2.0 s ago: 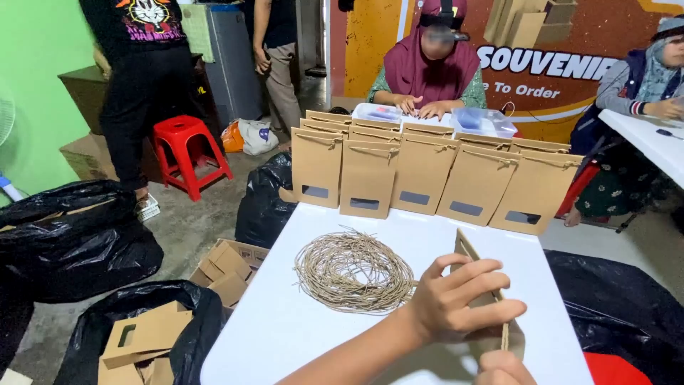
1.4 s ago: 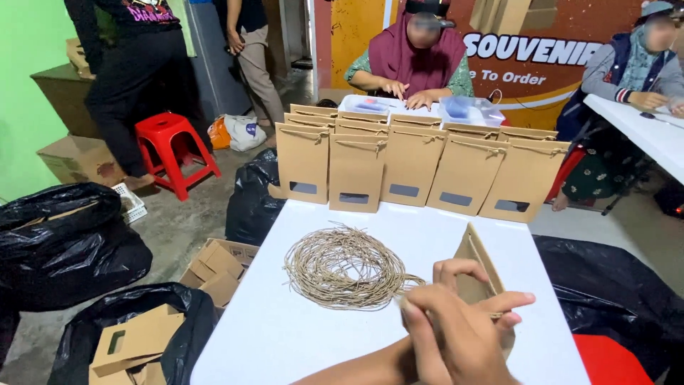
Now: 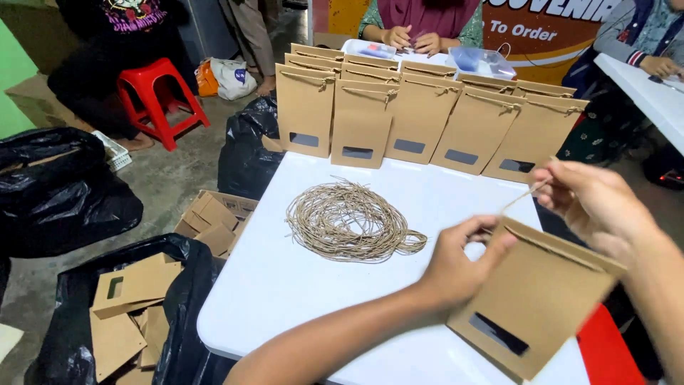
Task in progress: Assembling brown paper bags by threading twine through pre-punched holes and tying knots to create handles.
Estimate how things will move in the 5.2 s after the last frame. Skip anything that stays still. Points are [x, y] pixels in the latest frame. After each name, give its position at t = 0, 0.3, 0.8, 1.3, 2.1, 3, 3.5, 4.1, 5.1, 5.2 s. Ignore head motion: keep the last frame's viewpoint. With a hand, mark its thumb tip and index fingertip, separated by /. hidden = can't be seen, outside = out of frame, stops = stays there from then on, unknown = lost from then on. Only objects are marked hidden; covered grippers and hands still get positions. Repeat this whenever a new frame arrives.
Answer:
brown paper bag with window: [531, 299] [498, 262] [485, 246] [483, 245] [488, 246] [487, 249] [489, 248] [484, 249] [476, 255] [476, 255]
piece of twine: [515, 203] [517, 207] [504, 193] [510, 200] [519, 211] [517, 211] [520, 211] [513, 216] [511, 223] [511, 222]
left hand: [512, 237]/[511, 225] [476, 201]/[471, 191] [460, 191]/[451, 173] [468, 194]/[469, 173] [475, 201]/[472, 191] [478, 209]/[477, 197] [481, 213]/[480, 191] [488, 211]/[495, 201] [499, 220]/[492, 214] [500, 221]/[493, 216]
right hand: [546, 167]/[537, 172] [571, 207]/[565, 212] [555, 196]/[553, 198] [562, 207]/[557, 205] [567, 221]/[565, 225] [559, 210]/[555, 208] [558, 212]/[554, 212] [550, 221]/[542, 220] [533, 220]/[527, 222] [533, 220]/[525, 221]

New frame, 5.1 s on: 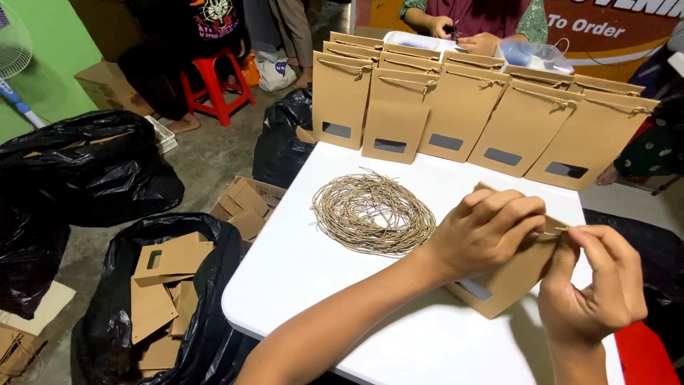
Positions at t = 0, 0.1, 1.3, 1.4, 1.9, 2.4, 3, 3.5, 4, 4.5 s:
piece of twine: [556, 230] [556, 229] [562, 238] [562, 240] [579, 247] [573, 240] [573, 238] [570, 240] [565, 235] [559, 229]
left hand: [541, 225]/[534, 219] [542, 227]/[534, 221] [548, 239]/[544, 230] [549, 241]/[545, 231] [560, 260]/[561, 243] [560, 255]/[563, 235] [540, 234]/[552, 229] [543, 233]/[555, 231] [543, 225]/[558, 223] [546, 224]/[542, 217]
right hand: [583, 229]/[575, 230] [582, 230]/[573, 230] [571, 243]/[608, 230] [570, 240]/[582, 239] [570, 252]/[605, 239] [570, 252]/[596, 244] [565, 243]/[598, 237] [562, 239]/[590, 235] [573, 235]/[582, 227] [536, 234]/[582, 243]

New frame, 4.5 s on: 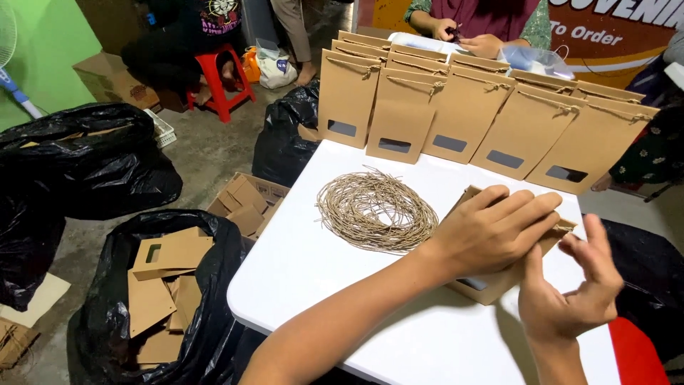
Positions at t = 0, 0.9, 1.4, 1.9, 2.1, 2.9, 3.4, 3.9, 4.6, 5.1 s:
brown paper bag with window: [502, 255] [504, 261] [505, 264] [508, 266] [509, 267] [515, 267] [517, 266] [512, 266] [496, 268] [503, 268]
piece of twine: [562, 227] [563, 232] [572, 239] [574, 237] [571, 236] [583, 243] [575, 240] [582, 239] hidden hidden
left hand: [550, 221]/[546, 215] [550, 227]/[543, 228] [550, 235]/[560, 234] [555, 234]/[558, 228] [559, 231]/[554, 229] [568, 230]/[580, 229] [561, 221]/[575, 219] [573, 236]/[578, 238] [557, 239]/[563, 246] [579, 242]/[586, 246]
right hand: [538, 232]/[583, 241] [559, 238]/[566, 238] [574, 247]/[572, 247] [574, 241]/[573, 242] [575, 242]/[573, 245] [577, 247]/[571, 250] [570, 244]/[564, 246] [581, 248]/[566, 249] [574, 245]/[568, 250] [581, 242]/[581, 254]

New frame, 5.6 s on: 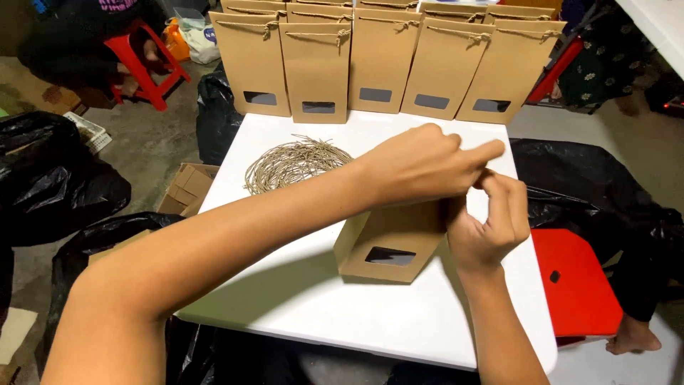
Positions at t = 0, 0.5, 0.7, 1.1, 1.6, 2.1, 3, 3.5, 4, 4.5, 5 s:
brown paper bag with window: [398, 222] [402, 220] [402, 219] [401, 218] [418, 165] [425, 106] [404, 87] [399, 79] [389, 82] stops
piece of twine: hidden [480, 167] [470, 168] [466, 167] [444, 127] [442, 67] [412, 51] [408, 48] [403, 46] [397, 43] [392, 41]
left hand: [468, 163]/[470, 162] [443, 158]/[467, 157] [457, 160]/[472, 154] [457, 158]/[457, 160] [429, 138]/[439, 86] [249, 119]/[241, 103] [215, 122]/[231, 121] [218, 124]/[233, 121] [224, 124]/[239, 123] [227, 124]/[245, 125] [225, 122]/[239, 123]
right hand: [465, 168]/[471, 177] [480, 173]/[475, 173] [480, 172]/[474, 174] [478, 170]/[475, 173] [434, 174]/[450, 152] [438, 105]/[462, 87] [394, 104]/[426, 80] [399, 103]/[410, 79] [394, 105]/[402, 89] [389, 102]/[402, 95] [303, 160]/[298, 153]

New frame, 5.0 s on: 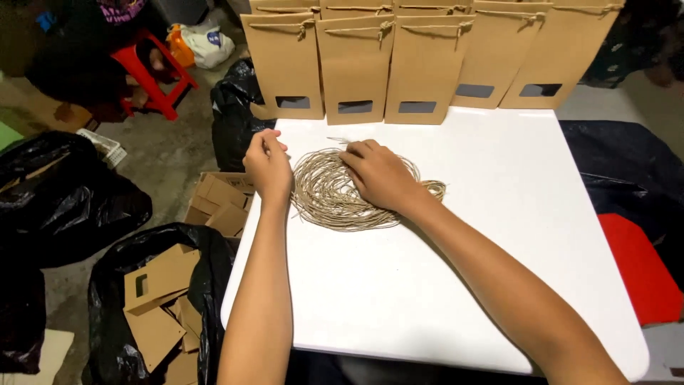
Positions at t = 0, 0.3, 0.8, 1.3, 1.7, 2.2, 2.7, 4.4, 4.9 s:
brown paper bag with window: hidden hidden [184, 327] [184, 327] [189, 325] [182, 330] outside [435, 273] [375, 212]
piece of twine: hidden hidden hidden [381, 148] [389, 150] [390, 154] [402, 176] hidden hidden
left hand: [267, 134]/[280, 134] [261, 135]/[275, 134] [191, 149]/[221, 149] [193, 346]/[179, 347] [204, 330]/[200, 348] [185, 343]/[176, 354] outside [454, 205]/[434, 201] [380, 148]/[363, 151]
right hand: [353, 168]/[345, 160] [358, 170]/[360, 167] [377, 190]/[375, 182] [402, 160]/[398, 155] [413, 159]/[409, 151] [406, 170]/[405, 158] [411, 178]/[407, 178] unknown

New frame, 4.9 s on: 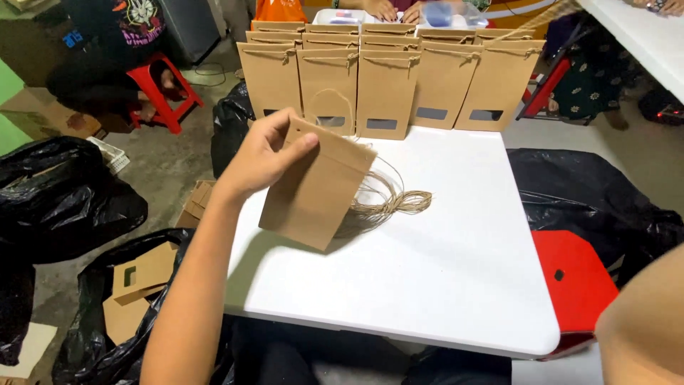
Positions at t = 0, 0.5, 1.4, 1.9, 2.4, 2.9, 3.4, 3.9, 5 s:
brown paper bag with window: [314, 184] [236, 117] [336, 124] [397, 164] [418, 167] [428, 169] [437, 165] [440, 163] [431, 165]
piece of twine: hidden hidden [481, 163] [505, 180] [477, 175] [479, 178] [486, 183] [489, 206] [493, 203]
left hand: [324, 140]/[313, 142] [164, 95]/[172, 92] [282, 87]/[292, 111] [370, 126]/[387, 122] [390, 160]/[394, 143] [395, 169]/[392, 139] [408, 170]/[408, 140] [405, 172]/[402, 142] [402, 170]/[402, 149]

